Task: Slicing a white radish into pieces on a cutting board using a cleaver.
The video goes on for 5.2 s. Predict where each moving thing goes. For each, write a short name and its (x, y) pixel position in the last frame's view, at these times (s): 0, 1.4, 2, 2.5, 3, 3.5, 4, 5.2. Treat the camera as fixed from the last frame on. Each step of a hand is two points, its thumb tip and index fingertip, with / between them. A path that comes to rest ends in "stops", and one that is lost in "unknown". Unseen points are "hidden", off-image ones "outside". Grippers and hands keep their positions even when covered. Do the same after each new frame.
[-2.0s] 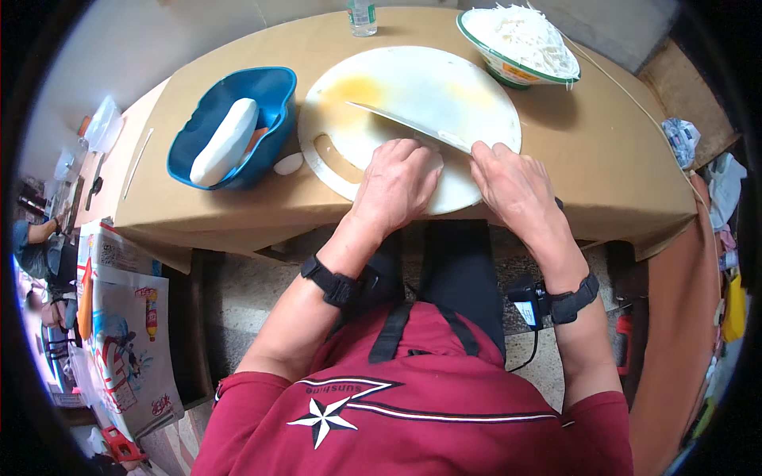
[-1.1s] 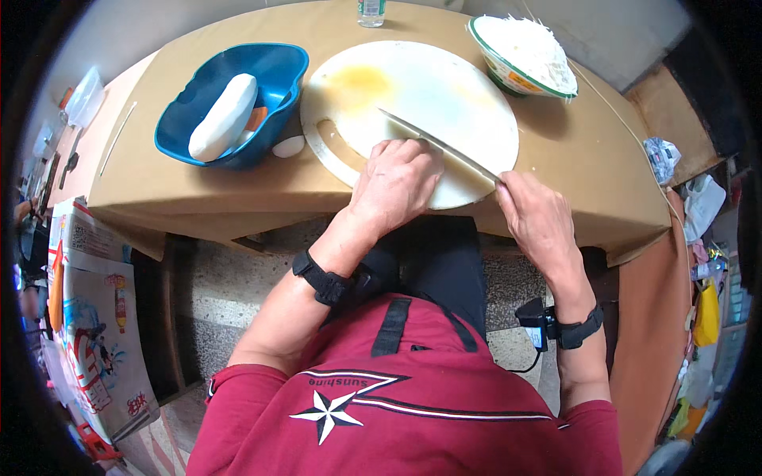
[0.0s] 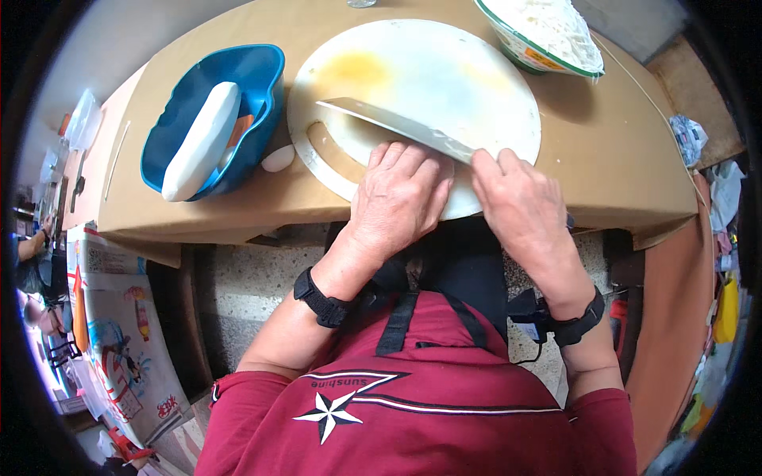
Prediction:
steel cleaver with black handle: (417, 131) (435, 128) (436, 150) (398, 131) (445, 135) (444, 146) (414, 132) (459, 130)
right hand: (484, 176)/(487, 171) (497, 176)/(505, 172) (505, 198)/(514, 192) (468, 172)/(478, 171) (512, 181)/(521, 178) (510, 188)/(517, 184) (480, 172)/(490, 169) (528, 181)/(534, 182)

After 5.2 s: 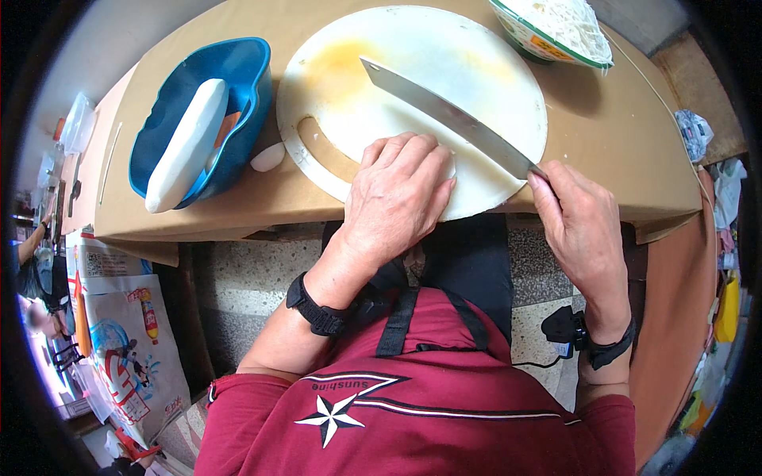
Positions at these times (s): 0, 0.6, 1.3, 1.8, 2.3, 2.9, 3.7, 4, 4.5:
steel cleaver with black handle: (462, 124) (467, 126) (468, 128) (470, 132) (464, 139) (446, 108) (477, 145) (448, 130) (464, 109)
white radish piece: (449, 161) (448, 159) (455, 163) (457, 163) (458, 167) (462, 172) (459, 172) (462, 172) (458, 165)
right hand: (536, 180)/(542, 180) (541, 186)/(548, 187) (536, 189)/(546, 187) (538, 194)/(548, 190) (529, 198)/(544, 197) (494, 165)/(513, 167) (539, 220)/(540, 200) (501, 195)/(518, 193) (520, 177)/(531, 171)

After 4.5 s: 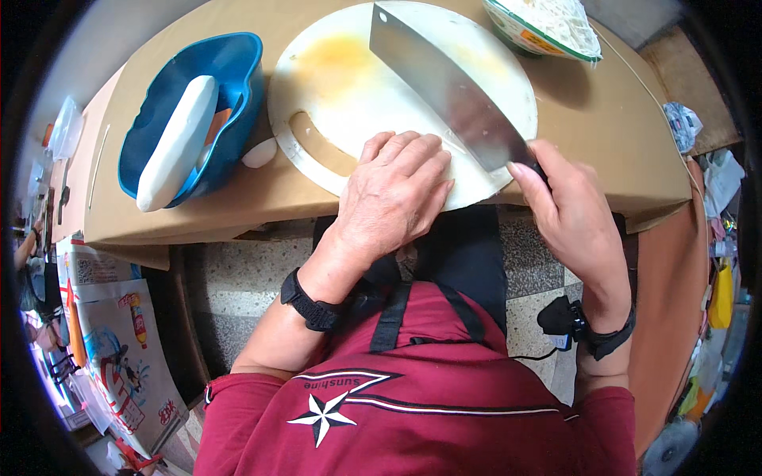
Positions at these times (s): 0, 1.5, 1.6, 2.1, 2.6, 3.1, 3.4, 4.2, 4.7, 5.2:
steel cleaver with black handle: (460, 101) (443, 93) (447, 92) (477, 94) (451, 108) (466, 84) (470, 113) (446, 94) (487, 90) (484, 104)
white radish piece: (452, 157) (454, 159) (453, 159) (457, 155) (454, 172) (457, 163) (456, 164) (456, 167) (453, 153) hidden
left hand: (442, 184)/(448, 155) (443, 181)/(446, 155) (443, 180)/(446, 155) (442, 172)/(446, 149) (453, 192)/(452, 156) (451, 186)/(451, 160) (450, 185)/(450, 161) (447, 184)/(449, 163) (438, 175)/(448, 155) (447, 193)/(463, 165)
right hand: (516, 168)/(526, 162) (489, 149)/(504, 146) (493, 151)/(507, 146) (513, 157)/(509, 162) (492, 164)/(503, 162) (502, 149)/(511, 146) (512, 174)/(519, 170) (489, 151)/(498, 148) (523, 142)/(512, 154) (522, 139)/(509, 150)

